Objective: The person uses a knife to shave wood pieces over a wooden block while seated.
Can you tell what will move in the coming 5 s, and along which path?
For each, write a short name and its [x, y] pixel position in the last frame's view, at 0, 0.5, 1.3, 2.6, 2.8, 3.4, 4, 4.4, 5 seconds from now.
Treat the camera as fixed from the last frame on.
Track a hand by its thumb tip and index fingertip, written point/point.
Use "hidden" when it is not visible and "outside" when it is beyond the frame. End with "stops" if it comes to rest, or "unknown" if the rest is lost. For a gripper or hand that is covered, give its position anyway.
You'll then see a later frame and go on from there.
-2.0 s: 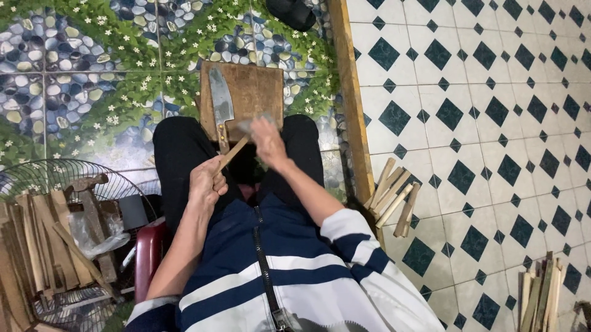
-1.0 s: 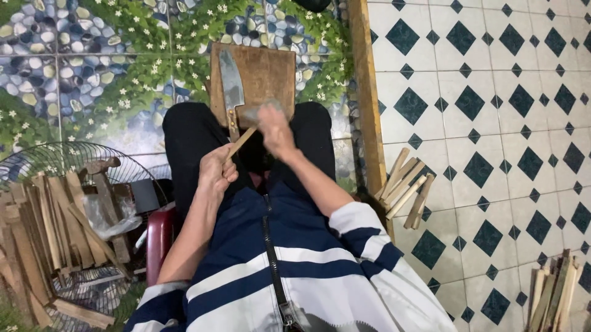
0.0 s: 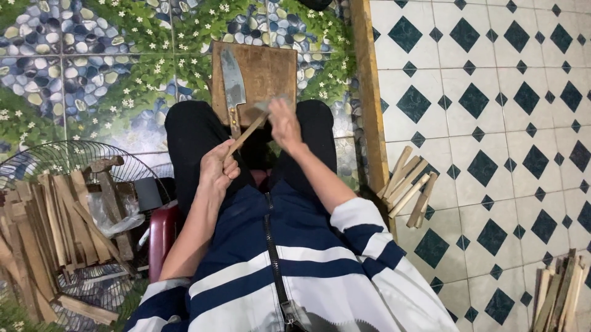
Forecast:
flat wooden stick: [248, 132] [248, 131] [249, 129] [250, 120] [247, 127] [251, 138] [257, 118] [251, 127] [252, 130]
gray sandpaper piece: [273, 104] [258, 115] [269, 106] [237, 134] [259, 108] [258, 131] [254, 143] [264, 125] [262, 109]
left hand: [228, 146]/[233, 140] [226, 146]/[232, 139] [241, 150]/[234, 139] [232, 149]/[231, 156] [235, 146]/[235, 142] [235, 135]/[247, 145] [252, 154]/[240, 143] [242, 154]/[243, 150] [241, 152]/[244, 148]
right hand: [279, 114]/[276, 94] [264, 123]/[253, 110] [273, 117]/[264, 101] [247, 144]/[233, 131] [261, 120]/[256, 105] [267, 134]/[249, 125] [253, 123]/[255, 129] [262, 124]/[256, 117] [252, 120]/[249, 107]

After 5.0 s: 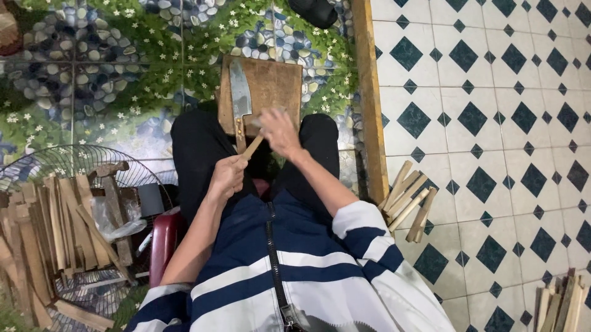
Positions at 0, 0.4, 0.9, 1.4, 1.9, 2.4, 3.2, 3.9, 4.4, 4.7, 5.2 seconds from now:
gray sandpaper piece: [268, 119] [267, 121] [255, 138] [245, 145] [243, 141] [244, 138] [266, 115] [279, 107] [269, 118] [240, 145] [239, 144]
left hand: [246, 160]/[248, 156] [245, 159]/[247, 156] [246, 161]/[247, 158] [239, 160]/[242, 158] [238, 161]/[237, 159] [238, 160]/[235, 154] [238, 159]/[235, 153] [236, 155]/[234, 148] [241, 158]/[235, 149] [237, 160]/[232, 153] [236, 160]/[231, 154]
right hand: [258, 130]/[255, 116] [259, 131]/[254, 119] [249, 143]/[242, 129] [242, 157]/[234, 143] [240, 156]/[233, 142] [241, 150]/[233, 137] [261, 127]/[256, 113] [270, 115]/[269, 104] [263, 128]/[259, 115] [240, 159]/[232, 144] [237, 158]/[231, 142]

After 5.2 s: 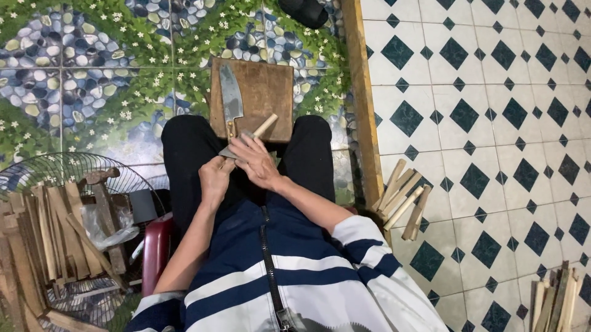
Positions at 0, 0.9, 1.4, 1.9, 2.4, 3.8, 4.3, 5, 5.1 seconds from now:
gray sandpaper piece: [235, 147] [259, 115] [269, 114] [265, 119] [249, 127] [272, 113] [236, 138] [248, 129] [262, 115]
right hand: [233, 161]/[227, 145] [256, 127]/[252, 112] [262, 125]/[259, 113] [255, 128]/[252, 113] [246, 138]/[238, 125] [262, 122]/[260, 110] [237, 149]/[228, 136] [243, 140]/[236, 126] [257, 125]/[253, 112]

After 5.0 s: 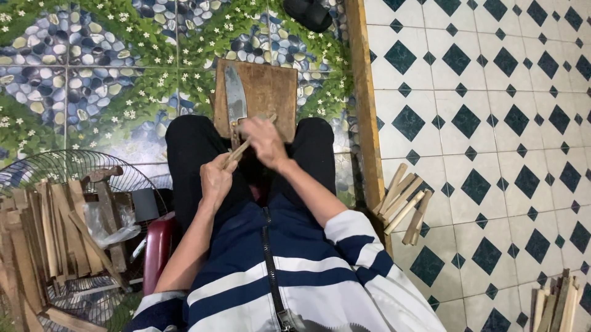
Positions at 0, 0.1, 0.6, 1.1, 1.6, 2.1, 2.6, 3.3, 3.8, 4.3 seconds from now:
gray sandpaper piece: [251, 127] [265, 114] [263, 118] [261, 125] [235, 143] [241, 143] [249, 135] [238, 145] [234, 149] [233, 150]
left hand: [236, 161]/[232, 154] [237, 160]/[232, 153] [235, 160]/[232, 153] [233, 161]/[230, 153] [234, 161]/[232, 156] [238, 163]/[234, 155] [237, 164]/[232, 152] [238, 166]/[235, 158] [235, 167]/[230, 166] [235, 169]/[228, 162]
right hand: [246, 138]/[239, 124] [260, 124]/[256, 111] [258, 129]/[255, 114] [252, 132]/[247, 117] [238, 157]/[228, 141] [239, 155]/[232, 141] [245, 147]/[239, 132] [238, 157]/[229, 144] [235, 163]/[226, 147] [233, 164]/[226, 148]

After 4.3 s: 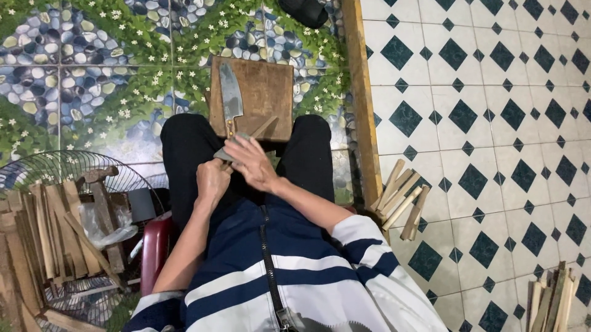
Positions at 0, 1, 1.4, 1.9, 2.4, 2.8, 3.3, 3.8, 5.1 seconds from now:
gray sandpaper piece: [230, 149] [263, 124] [269, 116] [244, 133] [248, 130] [229, 145] [234, 142] [233, 143] [264, 115]
right hand: [230, 164]/[223, 148] [250, 133]/[246, 123] [262, 126]/[260, 117] [240, 143]/[232, 131] [242, 139]/[235, 127] [228, 157]/[219, 144] [233, 154]/[226, 139] [232, 155]/[226, 140] [258, 125]/[257, 112]

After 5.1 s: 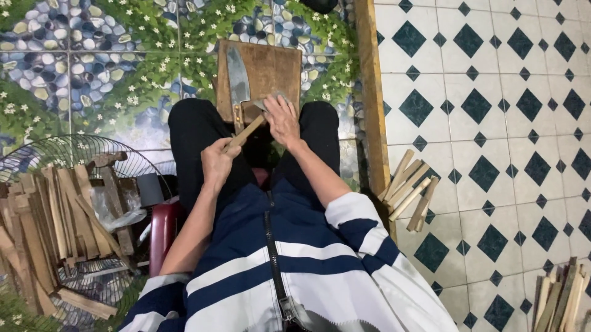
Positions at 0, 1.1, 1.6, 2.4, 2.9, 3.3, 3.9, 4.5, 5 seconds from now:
gray sandpaper piece: [272, 102] [261, 110] [266, 107] [274, 103] [276, 98] [268, 106] [277, 97] [265, 106] [273, 103]
right hand: [266, 113]/[265, 99] [257, 120]/[252, 102] [258, 112]/[257, 99] [262, 111]/[260, 95] [268, 107]/[269, 96] [265, 114]/[264, 102] [269, 109]/[267, 95] [263, 117]/[259, 102] [269, 111]/[267, 97]

